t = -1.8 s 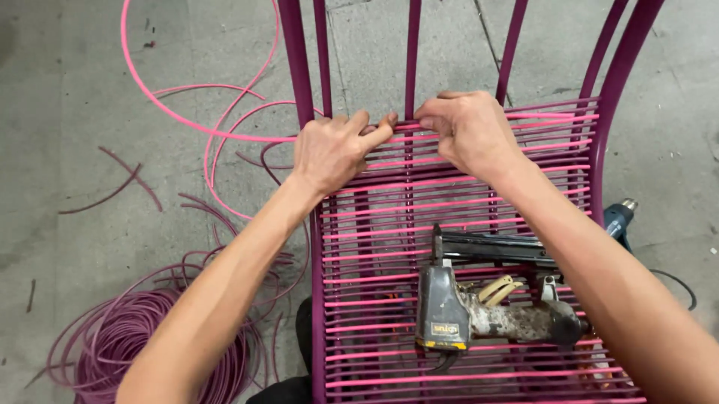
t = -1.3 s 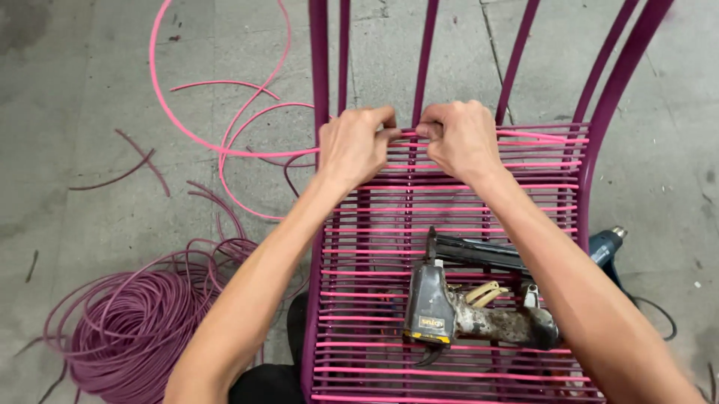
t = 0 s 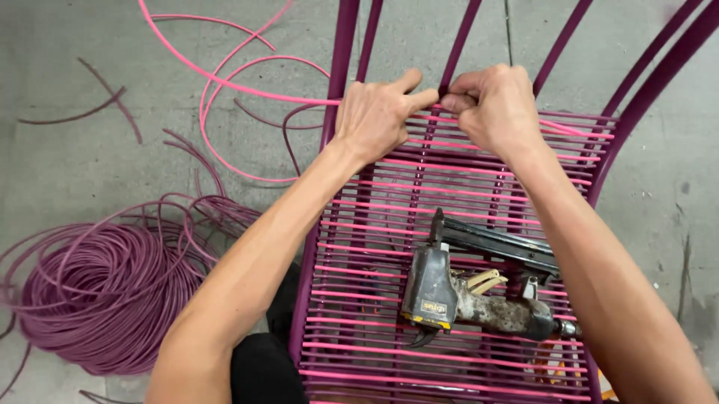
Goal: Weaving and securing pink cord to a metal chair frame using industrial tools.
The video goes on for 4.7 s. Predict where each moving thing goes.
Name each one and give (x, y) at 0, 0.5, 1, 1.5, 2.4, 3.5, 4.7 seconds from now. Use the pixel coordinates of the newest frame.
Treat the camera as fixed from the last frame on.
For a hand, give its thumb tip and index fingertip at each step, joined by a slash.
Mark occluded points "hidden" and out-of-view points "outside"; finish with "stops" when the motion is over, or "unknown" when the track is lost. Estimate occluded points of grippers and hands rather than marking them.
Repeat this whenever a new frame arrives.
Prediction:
grey pneumatic staple gun: (470, 287) (470, 287) (470, 287) (476, 282) (508, 169) (501, 165) (499, 162)
long pink cord: (275, 97) (269, 105) (271, 102) (268, 104) stops
left hand: (407, 117)/(431, 99) (400, 119)/(428, 101) (400, 118)/(427, 99) (398, 115)/(426, 99) (393, 125)/(416, 103) (390, 122)/(410, 100) (392, 115)/(408, 102)
right hand: (449, 99)/(451, 90) (474, 105)/(462, 101) (497, 128)/(487, 94) (477, 331)/(463, 234) (488, 186)/(487, 168) (472, 190)/(482, 182) (471, 185)/(479, 175)

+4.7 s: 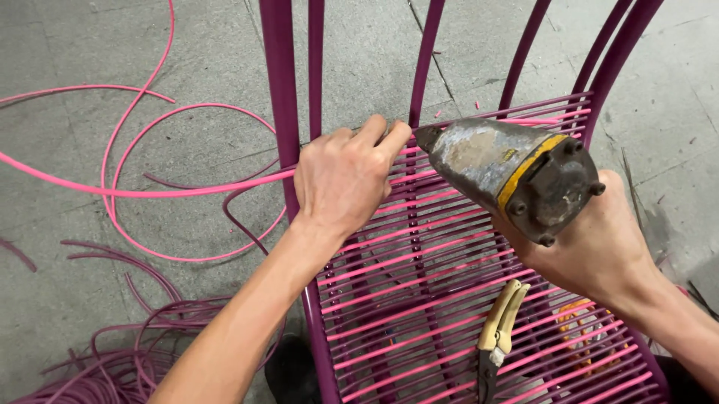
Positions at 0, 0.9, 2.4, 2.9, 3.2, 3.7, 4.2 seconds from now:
grey pneumatic staple gun: (519, 182) (496, 204) (502, 313) stops
long pink cord: (219, 189) (227, 183) (253, 189) (250, 186) (245, 201) (232, 207) (252, 219)
blue and orange cutting pliers: hidden hidden hidden hidden hidden (562, 374) (467, 203)
left hand: (378, 154)/(396, 136) (382, 158)/(403, 131) (421, 126)/(428, 120) (445, 157)/(435, 125) (436, 133)/(432, 117) (429, 126)/(420, 119) (420, 129)/(407, 124)
right hand: (499, 216)/(502, 202) (517, 233)/(517, 223) outside outside/(576, 378) unknown

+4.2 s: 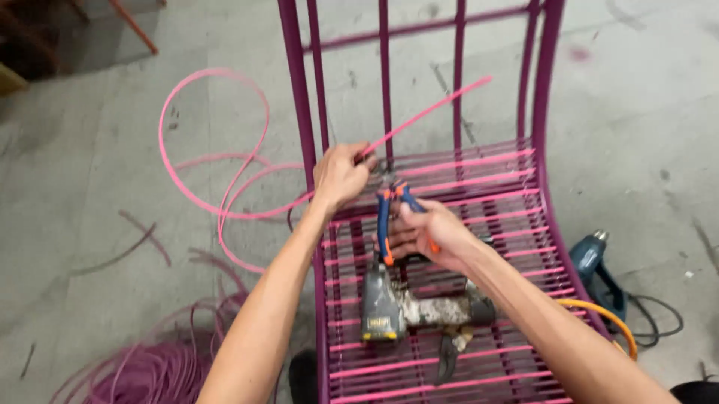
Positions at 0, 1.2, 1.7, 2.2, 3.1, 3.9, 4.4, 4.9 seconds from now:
long pink cord: (258, 214) (271, 208) (268, 206) (258, 207) (250, 193) (236, 189) (255, 207) (259, 190)
blue and orange cutting pliers: (395, 208) (395, 205) (402, 201) (407, 220) (451, 353) stops
left hand: (374, 163)/(369, 161) (379, 155)/(374, 155) (385, 159)/(379, 159) (388, 146)/(391, 151) (379, 174)/(379, 168) (336, 185)/(363, 157) (372, 164)/(377, 156) (361, 173)/(385, 158)
right hand: (402, 205)/(385, 208) (395, 202)/(384, 197) (389, 207)/(385, 199) (415, 247)/(410, 225) (469, 392)/(433, 343) (416, 161)/(412, 153) (405, 159)/(395, 153) (413, 158)/(402, 151)

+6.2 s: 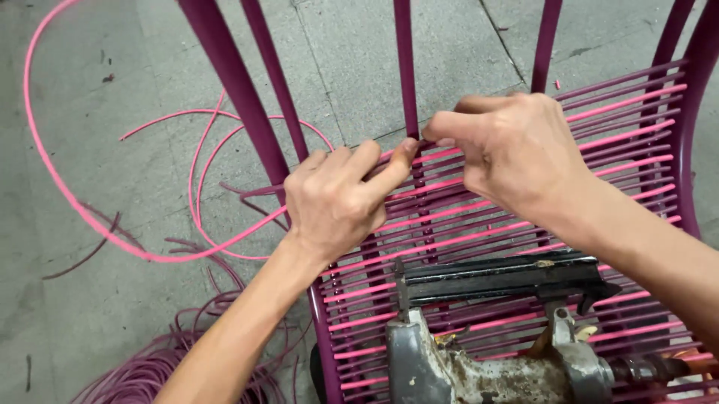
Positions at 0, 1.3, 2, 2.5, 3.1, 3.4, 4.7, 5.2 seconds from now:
grey pneumatic staple gun: (477, 348) (477, 348) (558, 179) (540, 185) (516, 195) (511, 197) (529, 182) (516, 186)
long pink cord: (213, 250) (201, 254) stops
left hand: (380, 170)/(413, 147) (378, 166)/(403, 153) (371, 174)/(392, 155) (369, 171)/(384, 158) (366, 173)/(382, 157) (368, 171)/(377, 161) (362, 169)/(373, 155) (365, 164)/(373, 154)
right hand: (468, 149)/(429, 131) (491, 386)/(432, 324) (523, 263)/(513, 222) (498, 256)/(471, 215) (478, 254)/(457, 219) (464, 249)/(457, 217) (487, 255)/(466, 214) (480, 256)/(462, 217)

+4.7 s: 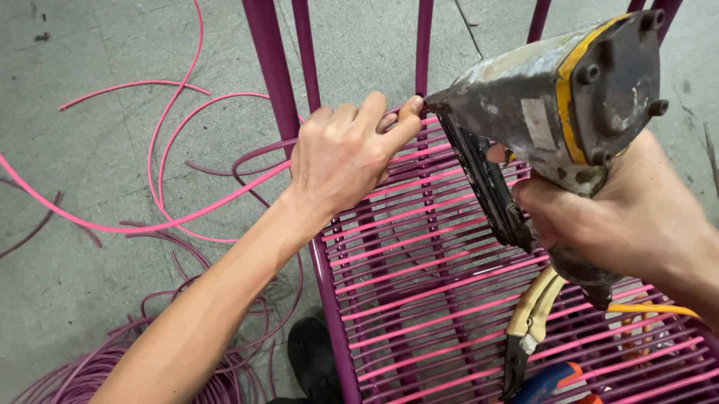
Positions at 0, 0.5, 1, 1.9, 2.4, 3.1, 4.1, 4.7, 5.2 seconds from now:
grey pneumatic staple gun: (556, 129) (545, 133) (581, 137) (487, 276) (492, 280) stops
long pink cord: (219, 203) (223, 202) (219, 201) (230, 226) (209, 229) (168, 269) (187, 261) (188, 235) (168, 216)
left hand: (400, 119)/(412, 105) (403, 114)/(411, 105) (388, 126)/(419, 105) (396, 125)/(403, 101) (372, 125)/(361, 114) (328, 140)/(362, 111) (352, 114)/(331, 109) (352, 119)/(335, 120) (342, 132)/(354, 127)
right hand: (521, 193)/(502, 158) (517, 193)/(498, 161) (573, 219)/(554, 184) (501, 329)/(485, 259) (424, 121)/(411, 110) (434, 106)/(405, 102) (387, 105)/(380, 99) (387, 99)/(376, 96) (391, 106)/(376, 100)

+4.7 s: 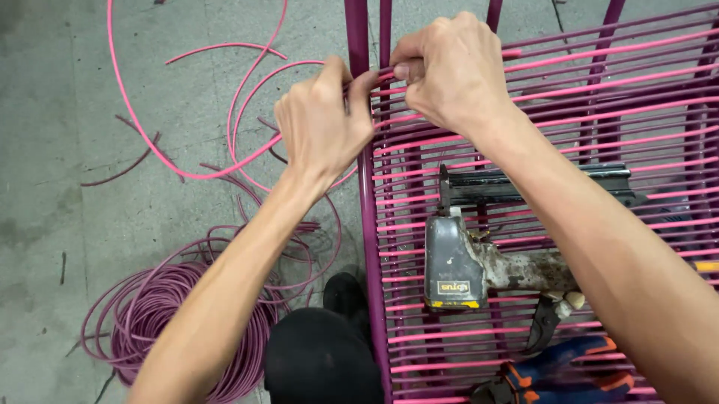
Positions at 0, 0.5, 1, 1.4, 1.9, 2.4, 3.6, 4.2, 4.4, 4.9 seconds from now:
grey pneumatic staple gun: (494, 249) (494, 249) (494, 249) (494, 249) (526, 129) (465, 104) (436, 118) (559, 195) (583, 234) (566, 230)
long pink cord: (225, 172) (210, 154) (210, 155) (210, 152) (206, 150) (201, 152) (203, 142) (206, 146) (202, 152) (208, 192)
left hand: (366, 79)/(353, 80) (358, 92)/(369, 87) (363, 89)/(363, 91) (360, 87)/(362, 87) (356, 94)/(365, 74) (355, 95)/(359, 80) (359, 90)/(364, 73) (343, 103)/(368, 80) (353, 109)/(363, 79) (335, 62)/(330, 52)
right hand: (406, 64)/(396, 60) (410, 70)/(396, 63) (464, 94)/(430, 68) (511, 298)/(469, 220) (507, 184)/(524, 180) (444, 137)/(444, 136) (411, 151)/(416, 146) (598, 245)/(560, 162) (601, 275)/(564, 196) (578, 282)/(549, 204)

